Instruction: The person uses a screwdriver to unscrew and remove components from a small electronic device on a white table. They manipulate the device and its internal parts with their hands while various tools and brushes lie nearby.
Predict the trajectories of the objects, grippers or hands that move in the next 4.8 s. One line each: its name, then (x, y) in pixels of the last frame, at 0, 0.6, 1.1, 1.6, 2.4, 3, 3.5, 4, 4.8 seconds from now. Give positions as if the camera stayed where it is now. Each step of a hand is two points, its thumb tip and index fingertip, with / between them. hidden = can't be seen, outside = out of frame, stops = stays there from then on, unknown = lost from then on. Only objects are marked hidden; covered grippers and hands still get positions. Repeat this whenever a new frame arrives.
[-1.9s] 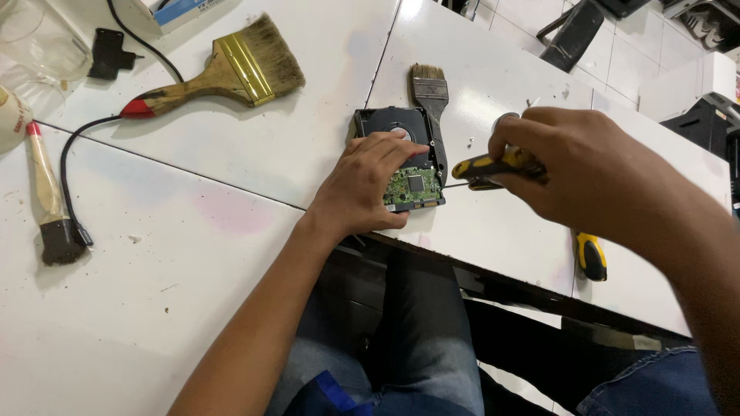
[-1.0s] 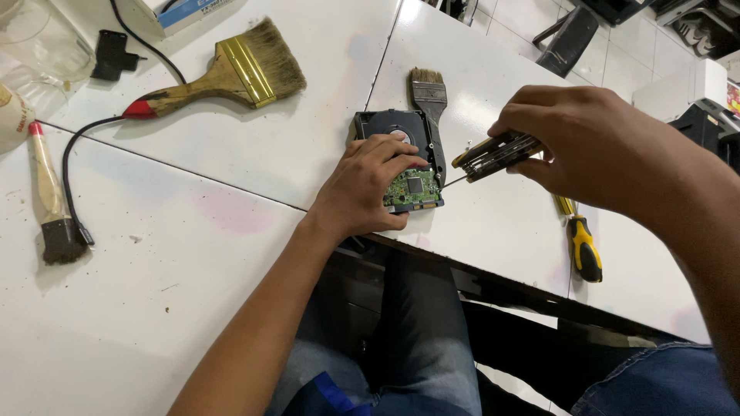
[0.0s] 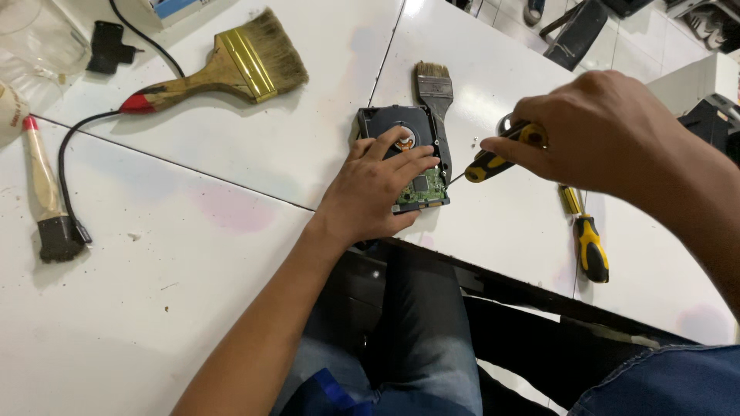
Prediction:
yellow and black folding screwdriver set: (504, 154) (505, 162) (556, 90) (512, 121) (529, 140) (539, 140) (544, 141) (534, 140) (530, 142)
left hand: (421, 211)/(437, 159) (417, 214)/(435, 163) (414, 214)/(435, 179) (421, 211)/(429, 180) (431, 205)/(435, 172) stops
right hand: (491, 147)/(540, 137) (491, 166)/(520, 143) (566, 78)/(566, 92) (503, 144)/(522, 117) (497, 156)/(503, 132) (502, 157)/(509, 125) (512, 167)/(501, 143) (500, 168)/(495, 152) (501, 167)/(498, 155)

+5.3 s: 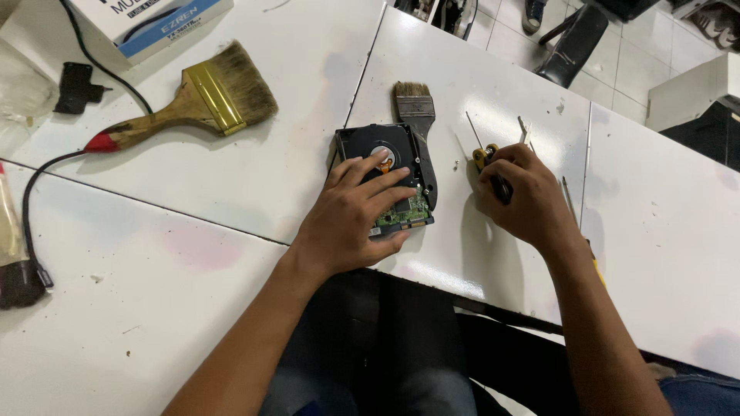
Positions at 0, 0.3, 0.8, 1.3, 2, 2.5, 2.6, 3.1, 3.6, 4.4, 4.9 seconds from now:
yellow and black folding screwdriver set: (494, 173) (492, 178) (479, 183) (479, 183) (479, 183) (479, 183) (479, 183) (479, 183) (486, 184) (494, 186) (501, 195)
left hand: (407, 234)/(413, 194) (407, 235)/(410, 188) (408, 228)/(407, 193) (367, 176)/(373, 163) (369, 180)/(377, 170) (369, 180)/(377, 171) (369, 180)/(377, 171) (371, 181)/(377, 171) (370, 181)/(376, 173) (388, 203)/(389, 185) (388, 202)/(387, 182)
right hand: (483, 189)/(483, 180) (482, 195)/(482, 185) (467, 193)/(466, 188) (394, 215)/(396, 209) (393, 214)/(390, 211) (393, 213)/(388, 210) (394, 214)/(387, 211) (390, 210)/(381, 209) (394, 210)/(379, 203) (486, 199)/(505, 166) (501, 206)/(507, 184)

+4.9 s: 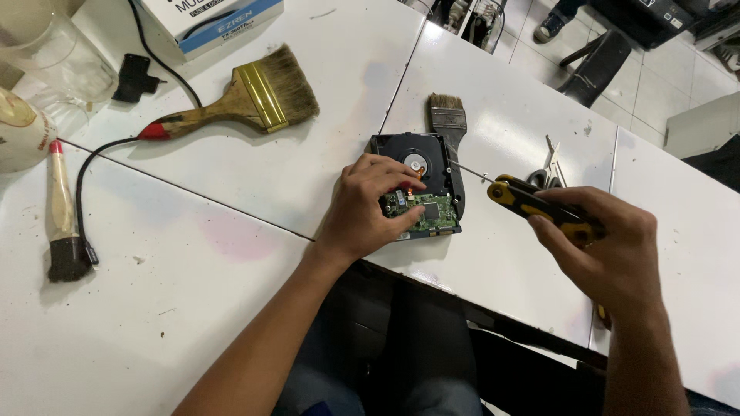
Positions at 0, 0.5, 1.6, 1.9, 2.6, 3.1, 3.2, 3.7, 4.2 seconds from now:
yellow and black folding screwdriver set: (543, 209) (506, 217) (455, 210) (446, 199) (461, 203) (469, 201) (462, 206) (463, 207) (466, 200)
left hand: (420, 208)/(422, 189) (410, 199)/(418, 186) stops
right hand: (533, 221)/(541, 199) (504, 220)/(517, 208) (467, 194)/(481, 196) (464, 199)/(465, 159) (501, 219)/(470, 189) (491, 221)/(474, 184) (484, 226)/(463, 187) (469, 220)/(472, 192) (484, 222)/(479, 195)

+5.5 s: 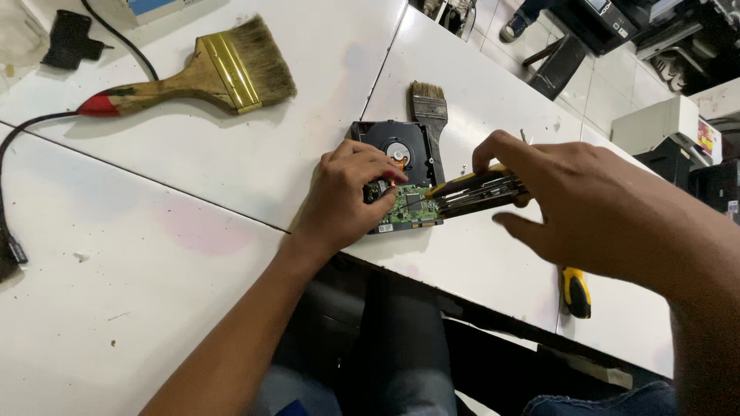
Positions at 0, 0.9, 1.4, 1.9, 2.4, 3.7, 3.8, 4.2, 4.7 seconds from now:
yellow and black folding screwdriver set: (479, 193) (460, 172) (475, 184) (470, 203) (464, 192) (467, 181) (462, 181) (474, 189) (463, 201)
right hand: (504, 228)/(486, 177) (436, 182)/(456, 156) (453, 188)/(512, 182) (488, 250)/(448, 205) (425, 207)/(444, 168) (460, 157)/(502, 176) (468, 150)/(449, 113) (506, 228)/(470, 174) (460, 173)/(477, 169)

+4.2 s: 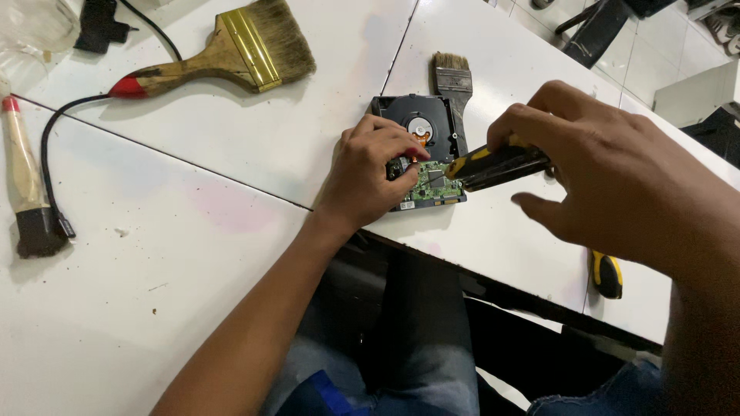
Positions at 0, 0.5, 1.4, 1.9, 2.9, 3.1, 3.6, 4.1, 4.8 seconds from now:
yellow and black folding screwdriver set: (501, 163) (489, 175) (514, 171) (492, 159) (474, 152) (477, 146) (490, 164) (490, 151) (468, 151)
right hand: (535, 203)/(497, 147) (487, 146)/(505, 142) (520, 199)/(508, 162) (473, 156)/(494, 140) (431, 143)/(498, 155) (447, 105)/(489, 97) (484, 199)/(488, 149) (457, 163)/(532, 147) (509, 153)/(469, 152)

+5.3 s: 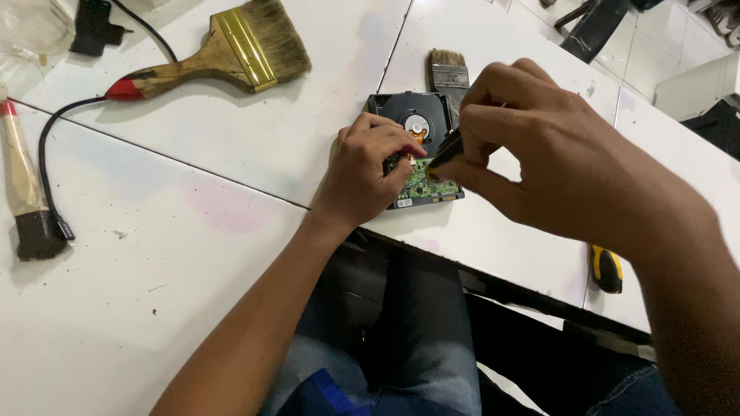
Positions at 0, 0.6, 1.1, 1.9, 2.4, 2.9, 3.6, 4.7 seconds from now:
yellow and black folding screwdriver set: (456, 151) (474, 156) (476, 167) (480, 163) (484, 155) (482, 155) (483, 146) (491, 151)
right hand: (447, 175)/(481, 174) (458, 150)/(456, 143) (449, 169)/(469, 181) (479, 184)/(463, 166) (473, 161)/(472, 140) (522, 159)/(456, 141) (480, 140)/(458, 97) (469, 169)/(467, 142)

